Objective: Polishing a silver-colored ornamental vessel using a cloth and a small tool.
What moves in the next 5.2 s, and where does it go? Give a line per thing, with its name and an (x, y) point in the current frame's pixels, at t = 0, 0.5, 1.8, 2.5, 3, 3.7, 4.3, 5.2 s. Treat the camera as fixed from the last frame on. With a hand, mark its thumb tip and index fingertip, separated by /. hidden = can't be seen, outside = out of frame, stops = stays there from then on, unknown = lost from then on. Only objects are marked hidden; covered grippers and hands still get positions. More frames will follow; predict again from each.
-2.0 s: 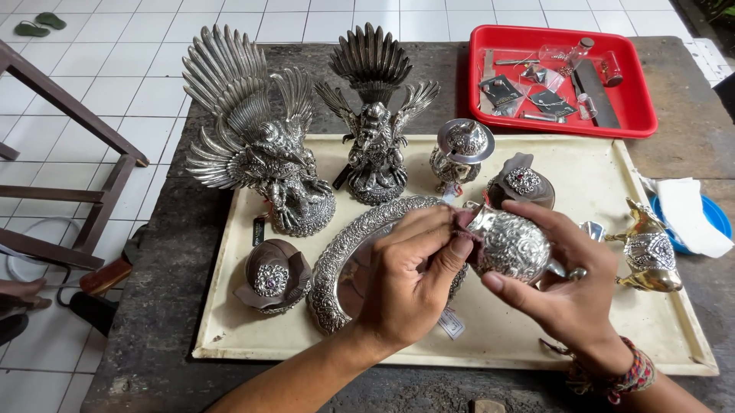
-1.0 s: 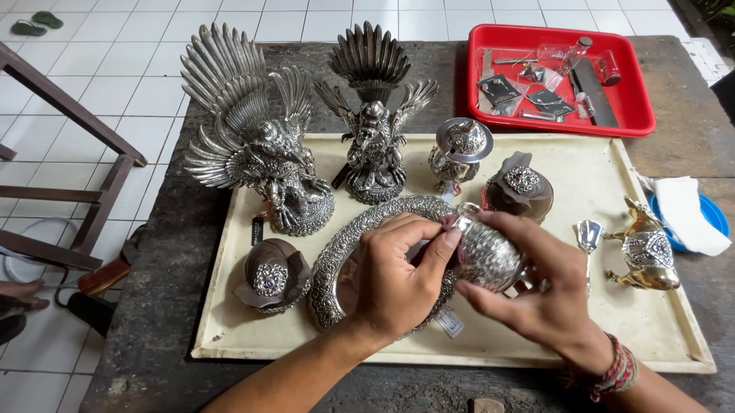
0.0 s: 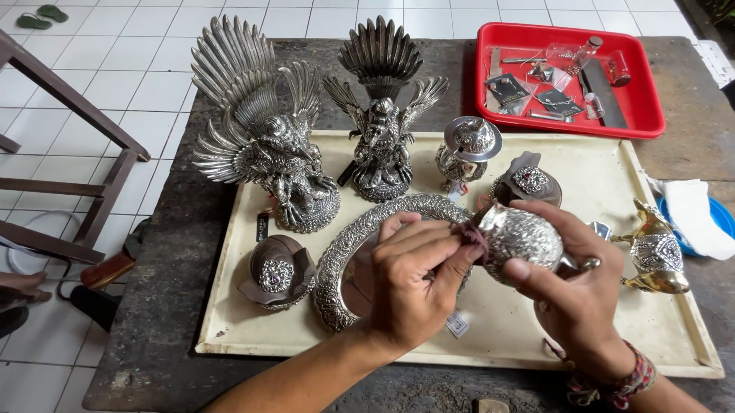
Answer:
small embossed silver pitcher: (520, 242) (506, 262) (493, 237) (491, 248) (495, 238) (491, 244) (479, 261) (475, 259)
maroon polishing cloth: (473, 237) (466, 266) (454, 241) (457, 260) (461, 242) (461, 247) (451, 251) (451, 241)
left hand: (476, 242)/(478, 254) (469, 256)/(467, 276) (459, 229)/(460, 242) (455, 224)/(452, 270) (463, 231)/(473, 247) (458, 225)/(450, 263) (453, 224)/(443, 269) (451, 222)/(430, 267)
right hand: (509, 263)/(520, 206) (480, 297)/(504, 223) (489, 276)/(510, 216) (471, 294)/(503, 214) (480, 282)/(504, 208) (469, 285)/(508, 217) (462, 301)/(490, 232) (459, 298)/(486, 231)

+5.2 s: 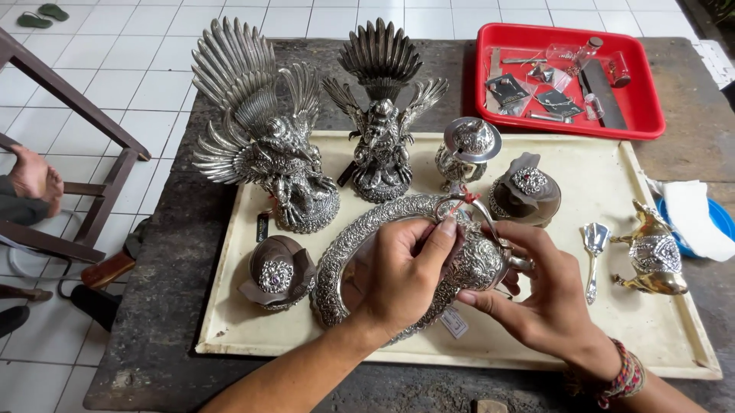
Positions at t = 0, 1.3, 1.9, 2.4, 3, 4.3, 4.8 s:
small embossed silver pitcher: (478, 259) (495, 239) (485, 253) (473, 271) (490, 245) (479, 258) (481, 257)
maroon polishing cloth: (454, 241) (456, 235) (450, 251) (449, 258) (455, 251) (450, 248) (449, 246)
left hand: (454, 222)/(432, 267) (459, 229)/(465, 244) (453, 227)/(464, 241) (458, 221)/(456, 267) (462, 227)/(461, 252) (458, 222)/(451, 264) (451, 235)/(451, 261)
right hand: (462, 298)/(489, 231) (480, 277)/(518, 214) (472, 290)/(502, 225) (457, 309)/(485, 242) (475, 281)/(506, 216) (466, 295)/(494, 226) (466, 295)/(497, 227)

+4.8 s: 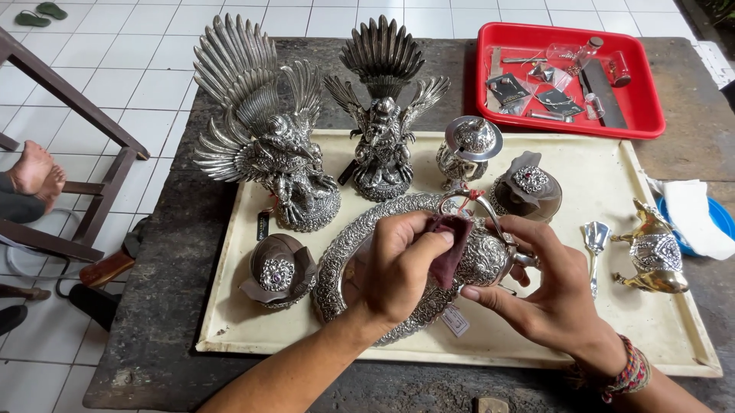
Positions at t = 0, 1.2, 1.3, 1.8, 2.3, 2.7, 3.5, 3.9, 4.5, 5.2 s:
small embossed silver pitcher: (481, 256) (477, 265) (473, 268) (480, 254) (473, 264) (481, 245) (470, 264) (477, 255) (469, 262) (466, 264)
maroon polishing cloth: (449, 245) (450, 209) (454, 210) (441, 209) (473, 225) (433, 205) (449, 222) (449, 213) (459, 232) (446, 228)
left hand: (451, 235)/(451, 260) (450, 217)/(464, 207) (460, 221)/(465, 190) (435, 208)/(455, 203) (471, 234)/(473, 210) (432, 202)/(447, 193) (449, 211)/(457, 201) (441, 211)/(443, 184) (456, 221)/(466, 210) (454, 216)/(454, 203)
right hand: (466, 294)/(497, 226) (465, 307)/(495, 235) (461, 309)/(491, 235) (470, 289)/(502, 235) (466, 286)/(484, 242) (471, 281)/(510, 225) (463, 301)/(489, 243) (465, 290)/(499, 238) (459, 288)/(483, 244) (458, 301)/(483, 252)

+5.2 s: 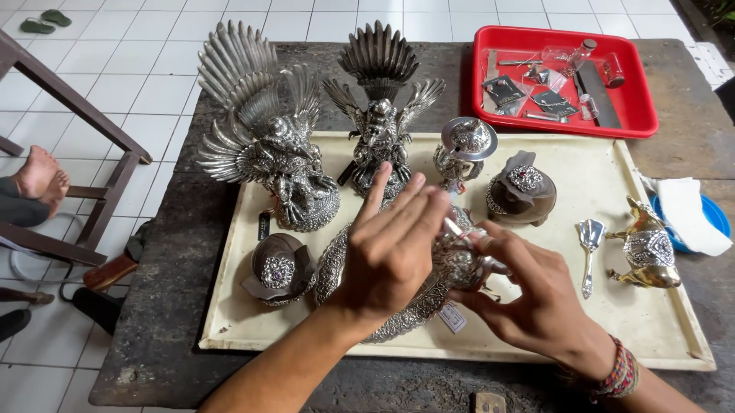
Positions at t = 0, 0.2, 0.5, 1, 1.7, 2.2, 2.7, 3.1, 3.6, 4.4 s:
maroon polishing cloth: (441, 225) (470, 234) (434, 210) (438, 212) (431, 208) (436, 217) (456, 233) (426, 205) (422, 212) hidden
left hand: (448, 214)/(448, 200) (473, 239)/(474, 225) (437, 215)/(437, 193) (437, 212)/(439, 200) (426, 207)/(433, 189) (436, 205)/(442, 192) (453, 213)/(464, 205) (435, 198)/(428, 187) (440, 214)/(441, 231) (465, 233)/(467, 215)
right hand: (453, 298)/(478, 249) (452, 295)/(470, 237) (455, 282)/(484, 242) (455, 285)/(481, 243) (454, 288)/(484, 239) (449, 296)/(480, 250) (447, 291)/(483, 249) (456, 285)/(492, 241) (456, 288)/(490, 240) (446, 294)/(474, 249)

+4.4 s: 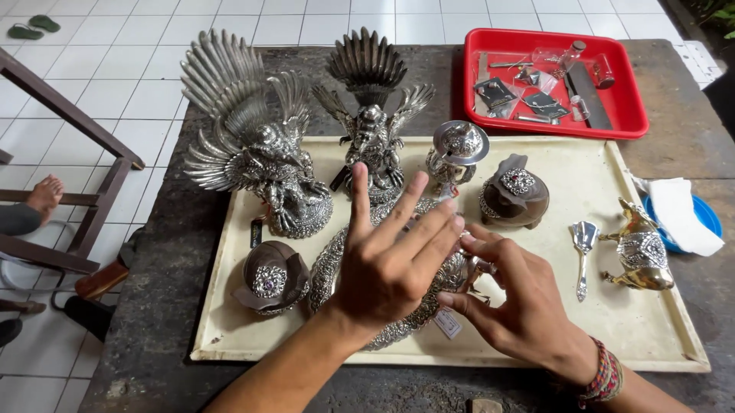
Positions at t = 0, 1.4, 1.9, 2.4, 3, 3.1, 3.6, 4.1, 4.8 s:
small embossed silver pitcher: (455, 268) (451, 253) (456, 263) (461, 248) (465, 244) (472, 236) (503, 230) (530, 206) (495, 230)
maroon polishing cloth: hidden (418, 207) (421, 209) (424, 212) (432, 211) (440, 205) (478, 244) (462, 236) (459, 249)
left hand: (460, 238)/(462, 219) (425, 208)/(417, 190) (454, 227)/(462, 203) (439, 219)/(427, 254) (438, 218)/(440, 243) (442, 221)/(455, 222) (470, 255)/(471, 209) (459, 234)/(465, 212) (464, 244)/(457, 239)
right hand: (443, 299)/(470, 254) (448, 291)/(480, 257) (446, 295)/(479, 249) (453, 283)/(497, 243) (460, 281)/(504, 240) (471, 281)/(515, 239) (503, 266)/(539, 228) (560, 227)/(569, 188) (499, 278)/(503, 206)

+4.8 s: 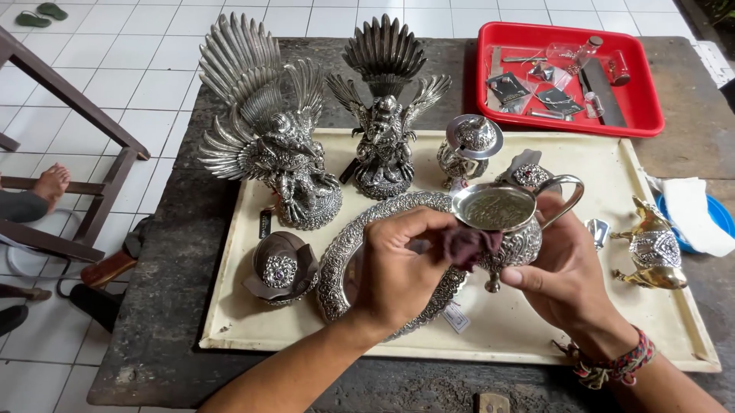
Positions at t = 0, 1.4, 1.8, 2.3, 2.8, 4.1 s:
small embossed silver pitcher: (504, 227) (482, 265) (478, 257) (481, 256) (474, 284) (527, 237)
maroon polishing cloth: (469, 245) (441, 233) (442, 240) (443, 234) (440, 246) (437, 217)
left hand: (474, 240)/(467, 235) (445, 225)/(451, 216) (439, 243)/(423, 247) (458, 233)/(437, 236) (451, 242)/(430, 244) (437, 214)/(435, 214)
right hand: (507, 275)/(513, 203) (485, 313)/(485, 241) (479, 295)/(480, 232) (486, 297)/(483, 230) (479, 331)/(460, 245) (507, 282)/(533, 205)

